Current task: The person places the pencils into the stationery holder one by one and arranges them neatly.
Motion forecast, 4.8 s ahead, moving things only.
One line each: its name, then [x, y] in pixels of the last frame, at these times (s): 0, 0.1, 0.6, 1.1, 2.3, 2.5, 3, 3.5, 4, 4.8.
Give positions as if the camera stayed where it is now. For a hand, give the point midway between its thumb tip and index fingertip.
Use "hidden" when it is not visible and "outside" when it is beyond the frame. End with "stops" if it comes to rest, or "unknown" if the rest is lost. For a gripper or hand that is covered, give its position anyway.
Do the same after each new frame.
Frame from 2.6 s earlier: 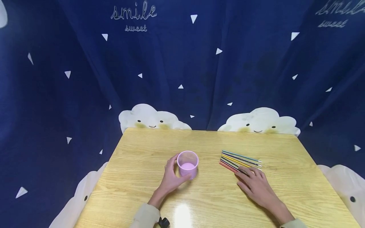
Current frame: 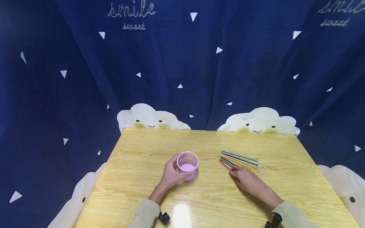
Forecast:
red pencil: [235, 172] [235, 172] [236, 173] [235, 171] [215, 141] [211, 139] [196, 144] [192, 150] [190, 152] [185, 154]
right hand: [233, 175] [233, 175] [234, 175] [234, 172] [217, 139] [212, 138] [198, 142] [194, 148] [191, 150] [186, 152]

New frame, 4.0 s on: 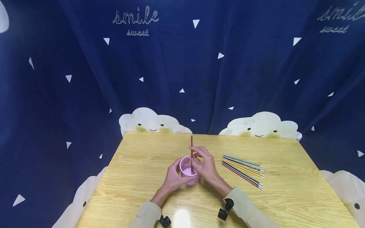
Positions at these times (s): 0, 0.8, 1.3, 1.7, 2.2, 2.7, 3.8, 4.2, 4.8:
right hand: [192, 154] [187, 157] [189, 157] [190, 158] [206, 158] [226, 164] [237, 175] stops

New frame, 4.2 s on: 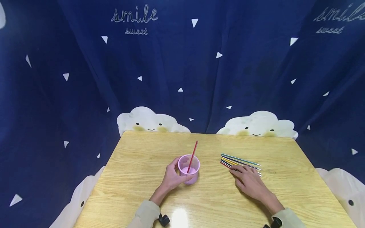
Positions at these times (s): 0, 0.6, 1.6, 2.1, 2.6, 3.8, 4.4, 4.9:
red pencil: [236, 173] [236, 173] [235, 175] [235, 175] [235, 175] [227, 160] [213, 148] [200, 147]
right hand: [234, 174] [233, 174] [234, 176] [235, 177] [235, 177] [227, 159] [214, 147] [203, 146]

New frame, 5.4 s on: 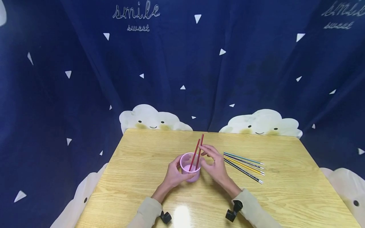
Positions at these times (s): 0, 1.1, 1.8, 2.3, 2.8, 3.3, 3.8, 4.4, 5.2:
right hand: [202, 153] [208, 157] [220, 165] [230, 171] [233, 172] stops

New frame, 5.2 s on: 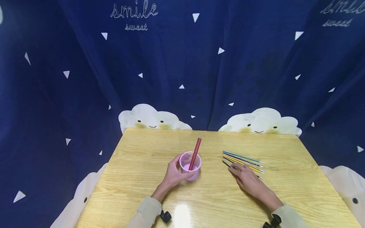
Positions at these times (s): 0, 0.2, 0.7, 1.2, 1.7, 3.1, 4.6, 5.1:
black pencil: [237, 171] [237, 171] [236, 171] [235, 170] [231, 164] [210, 142] [197, 155] [196, 154]
right hand: [234, 171] [234, 171] [235, 173] [235, 170] [229, 162] [212, 142] [201, 153] [199, 153]

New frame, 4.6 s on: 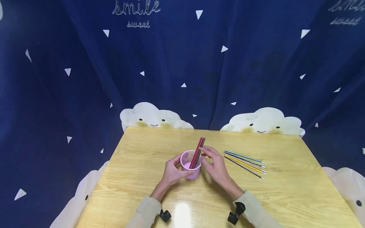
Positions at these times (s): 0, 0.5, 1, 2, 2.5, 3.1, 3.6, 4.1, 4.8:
right hand: [202, 152] [201, 153] [214, 153] [241, 167] [239, 169] [241, 170] stops

